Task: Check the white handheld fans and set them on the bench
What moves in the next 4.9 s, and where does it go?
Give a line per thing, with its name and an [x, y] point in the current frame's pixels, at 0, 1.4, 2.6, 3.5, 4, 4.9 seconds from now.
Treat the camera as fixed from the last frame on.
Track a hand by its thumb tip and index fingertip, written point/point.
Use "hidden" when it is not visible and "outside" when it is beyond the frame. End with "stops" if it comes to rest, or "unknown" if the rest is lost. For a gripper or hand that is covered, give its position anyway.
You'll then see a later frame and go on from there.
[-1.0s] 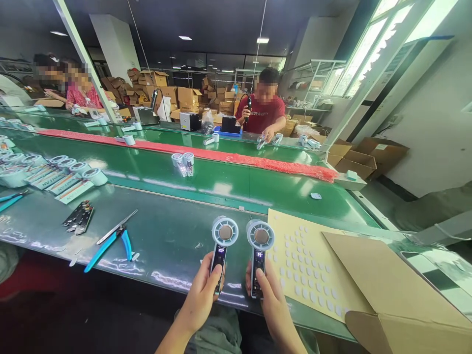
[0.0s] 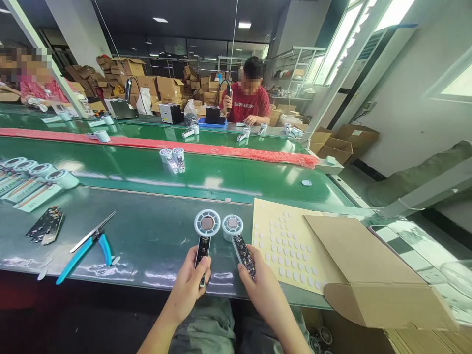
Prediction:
white handheld fan: [204, 243] [208, 246] [211, 247] [212, 248] [213, 247] [220, 249]
left hand: [207, 255]/[210, 255] [211, 261]/[211, 258] [212, 261]/[211, 256] [212, 261]/[212, 254] [211, 263]/[213, 254] [220, 260]/[226, 260]
right hand: [240, 263]/[242, 248] [252, 245]/[249, 246] [250, 245]/[246, 248] [247, 242]/[247, 242] [255, 275]/[251, 262] [245, 275]/[242, 262]

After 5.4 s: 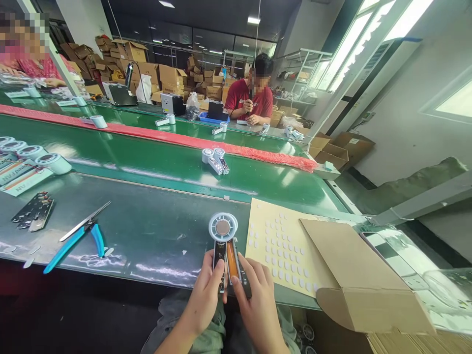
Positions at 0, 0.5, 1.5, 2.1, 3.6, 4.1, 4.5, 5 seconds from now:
white handheld fan: [221, 248] [216, 248] [192, 233] [192, 234] [195, 235] [185, 237] [177, 238] [167, 239]
white handheld fan with loose circuit board: [232, 253] [230, 247] [232, 245] [235, 247] [279, 231] [274, 230] stops
white handheld fan: [221, 159] [221, 159] [221, 159] [221, 159] [221, 159] [242, 161] [236, 162] [200, 209]
white handheld fan: [212, 160] [212, 160] [212, 160] [212, 160] [212, 160] [234, 165] [227, 163] [189, 222]
left hand: [223, 258]/[226, 257] [217, 260]/[222, 265] [196, 246]/[201, 253] [195, 246]/[202, 244] [198, 247]/[202, 244] unknown
right hand: [236, 275]/[238, 254] [229, 274]/[238, 254] [230, 271]/[233, 255] [226, 271]/[238, 252] [277, 237]/[302, 225] [246, 172]/[252, 169] [236, 172]/[244, 174] [198, 239]/[211, 213]

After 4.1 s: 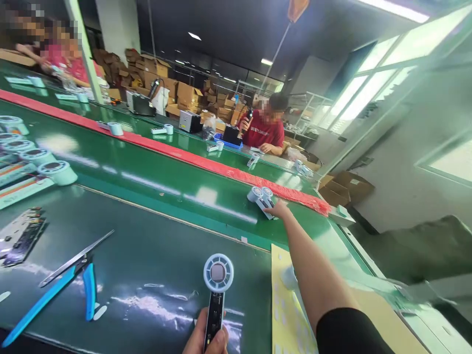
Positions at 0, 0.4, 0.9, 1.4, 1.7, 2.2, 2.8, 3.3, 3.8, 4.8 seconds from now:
white handheld fan: [212, 305] [203, 307] [190, 309] [192, 313] [196, 310] [197, 309] [199, 310] [191, 349] outside outside
white handheld fan with loose circuit board: [293, 285] [293, 285] [293, 285] [302, 287] [302, 287] [308, 293] [312, 300] [320, 312] stops
white handheld fan: [268, 199] [264, 201] [227, 261] [229, 267] stops
white handheld fan: [260, 202] [254, 199] [211, 276] stops
right hand: [266, 208]/[272, 205] [258, 208]/[265, 211] [220, 301]/[236, 263] [329, 336]/[325, 309] [326, 329]/[321, 305] [327, 329]/[321, 305] [328, 334]/[320, 308] outside/[306, 350] [291, 353]/[282, 343] outside/[272, 342]

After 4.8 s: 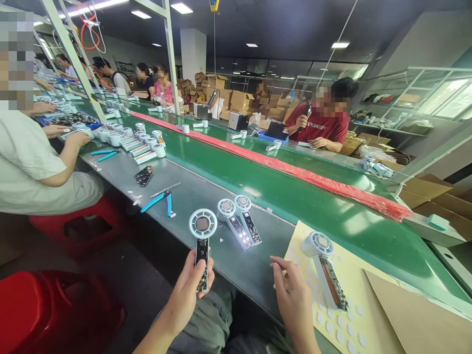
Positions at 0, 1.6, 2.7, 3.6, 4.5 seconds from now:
white handheld fan: [203, 244] [208, 260] [230, 276] [235, 281] [234, 284]
white handheld fan: [247, 216] [272, 250] hidden [266, 306] [267, 309]
left hand: [203, 258]/[211, 252] [206, 274]/[214, 264] [231, 296]/[232, 284] [235, 298]/[237, 310] [234, 299]/[237, 312]

